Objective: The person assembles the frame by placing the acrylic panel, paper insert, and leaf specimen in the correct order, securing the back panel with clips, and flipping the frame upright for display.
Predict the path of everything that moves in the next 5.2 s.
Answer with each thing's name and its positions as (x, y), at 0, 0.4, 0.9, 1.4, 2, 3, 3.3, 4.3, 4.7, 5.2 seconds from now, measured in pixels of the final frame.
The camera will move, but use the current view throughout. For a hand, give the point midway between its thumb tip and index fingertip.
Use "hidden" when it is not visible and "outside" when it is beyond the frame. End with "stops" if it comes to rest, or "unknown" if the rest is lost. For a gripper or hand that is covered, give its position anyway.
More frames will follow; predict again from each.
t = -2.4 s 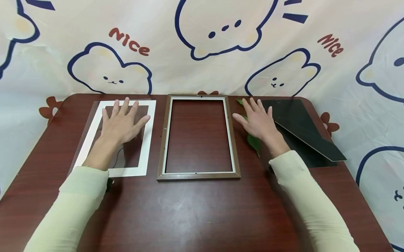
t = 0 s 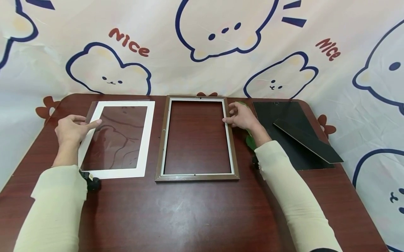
clear acrylic panel: (115, 136) (115, 135) (115, 135) (111, 132) (113, 131) (110, 129) (110, 130) (118, 125) (134, 126) (153, 127)
left hand: (86, 119) (86, 121) (88, 124) (80, 117) (78, 117) (71, 106) (70, 102) (75, 95) (95, 97) (114, 100)

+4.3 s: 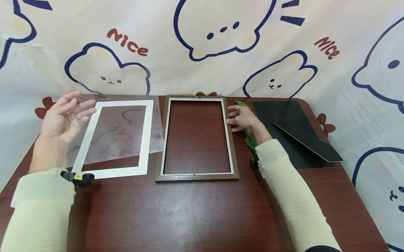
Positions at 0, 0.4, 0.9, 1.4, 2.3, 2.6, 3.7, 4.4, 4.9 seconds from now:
clear acrylic panel: (117, 125) (133, 126) (152, 127) (160, 129) (177, 130) (180, 131) (190, 132) (194, 133) (195, 133)
left hand: (74, 95) (94, 97) (113, 100) (125, 100) (142, 105) (147, 107) (158, 111) (162, 111) (164, 111)

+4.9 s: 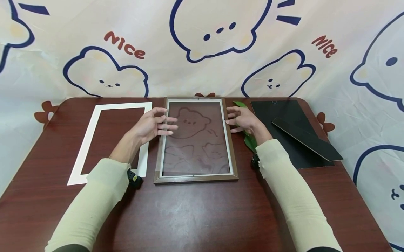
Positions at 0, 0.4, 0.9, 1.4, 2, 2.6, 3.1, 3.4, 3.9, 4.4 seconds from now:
left hand: (163, 113) (163, 114) (163, 116) (163, 118) (162, 120) (163, 121) (163, 122) (163, 121) (161, 120) (154, 119)

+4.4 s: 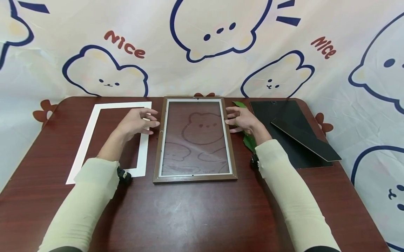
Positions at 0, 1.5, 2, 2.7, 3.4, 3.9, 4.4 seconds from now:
left hand: (154, 118) (123, 118) (115, 117) (101, 118) (88, 119) (86, 125) (86, 126)

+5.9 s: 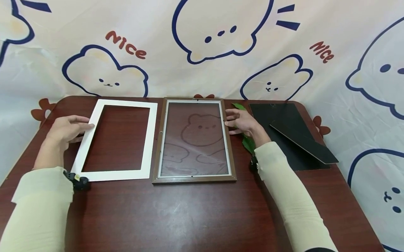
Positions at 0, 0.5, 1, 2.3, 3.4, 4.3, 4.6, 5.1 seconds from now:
white paper mat insert: (119, 139) (124, 138) (117, 129) (124, 120) (147, 121) (156, 130) (157, 131) (159, 133)
left hand: (88, 121) (91, 122) (87, 114) (91, 108) (114, 110) (124, 112) (126, 113) (128, 115)

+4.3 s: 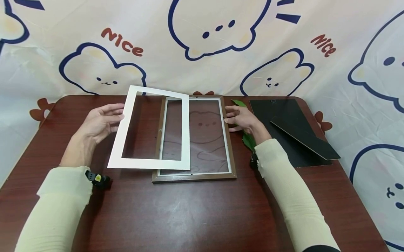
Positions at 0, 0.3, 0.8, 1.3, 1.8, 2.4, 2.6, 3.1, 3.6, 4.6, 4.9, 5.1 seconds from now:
white paper mat insert: (155, 128) (156, 130) (158, 131) (158, 132) (159, 132) (163, 133) (164, 133) (166, 133) (169, 133) (174, 134) (177, 134) (178, 134)
left hand: (122, 111) (124, 112) (126, 114) (126, 116) (127, 116) (130, 117) (131, 117) (132, 117) (134, 117) (139, 117) (140, 118) (142, 119)

